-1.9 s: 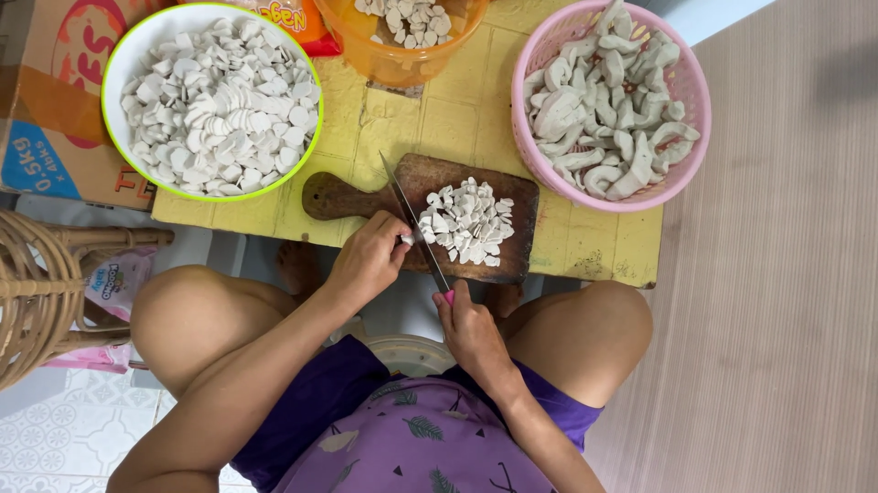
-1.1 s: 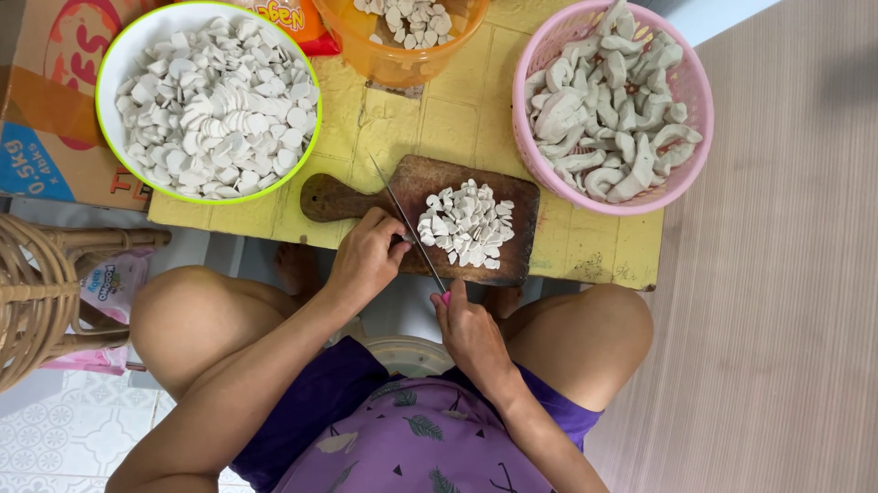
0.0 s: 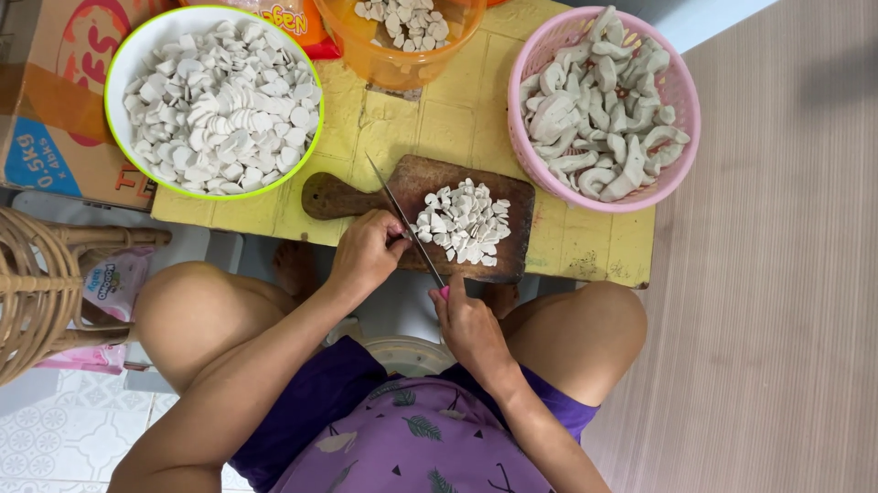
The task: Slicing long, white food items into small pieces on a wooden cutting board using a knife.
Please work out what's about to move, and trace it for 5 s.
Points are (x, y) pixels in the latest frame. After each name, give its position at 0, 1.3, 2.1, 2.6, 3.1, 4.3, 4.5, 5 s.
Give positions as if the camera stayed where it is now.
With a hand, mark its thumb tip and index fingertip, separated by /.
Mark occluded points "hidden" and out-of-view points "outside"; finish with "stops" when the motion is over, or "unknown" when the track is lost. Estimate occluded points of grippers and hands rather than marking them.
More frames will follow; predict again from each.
knife with pink handle: (414, 238) (413, 239) (415, 235) (474, 227) (464, 231) (428, 251) (400, 260) (444, 232)
white food stick piece: hidden hidden hidden hidden hidden (380, 201) (356, 192) (406, 224)
left hand: (406, 245)/(398, 233) (402, 240)/(399, 232) (402, 239)/(401, 231) (432, 235)/(433, 213) (433, 235)/(434, 222) (385, 212)/(387, 193) (362, 198)/(356, 187) (412, 235)/(406, 214)
right hand: (428, 292)/(443, 298) (429, 297)/(441, 304) (428, 290)/(442, 300) (483, 278)/(485, 277) (474, 284)/(474, 285) (437, 303)/(434, 314) (419, 315)/(422, 328) (452, 276)/(455, 297)

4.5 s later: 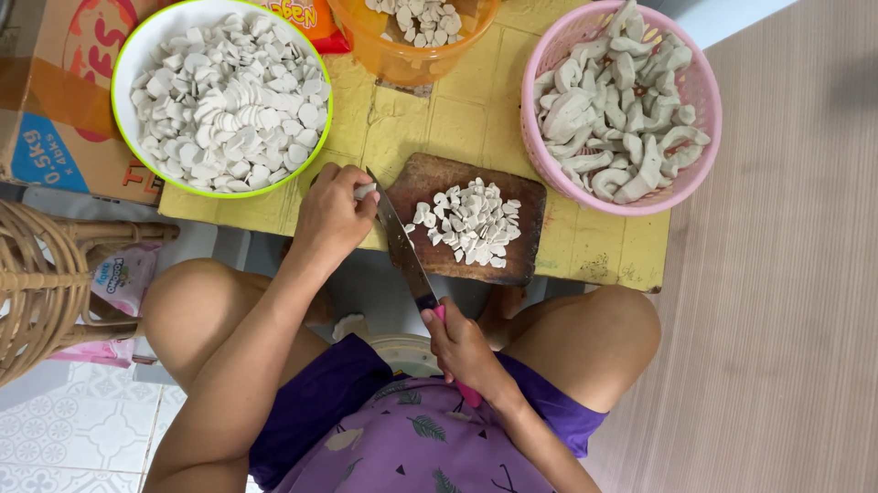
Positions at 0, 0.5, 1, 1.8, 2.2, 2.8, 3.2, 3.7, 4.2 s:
knife with pink handle: (409, 260) (454, 233) (440, 240) (431, 237) (430, 235) (433, 241) (430, 237) (443, 237) (432, 242)
white food stick piece: (365, 190) (415, 223) stops
left hand: (371, 196)/(365, 185) (421, 234)/(415, 213) (417, 234)/(415, 228) stops
right hand: (427, 316)/(430, 330) (462, 278)/(464, 299) (450, 296)/(460, 309) (442, 294)/(453, 304) (437, 287)/(450, 298) (444, 298)/(456, 308) (440, 293)/(452, 306) (448, 288)/(459, 298) (445, 299)/(457, 310)

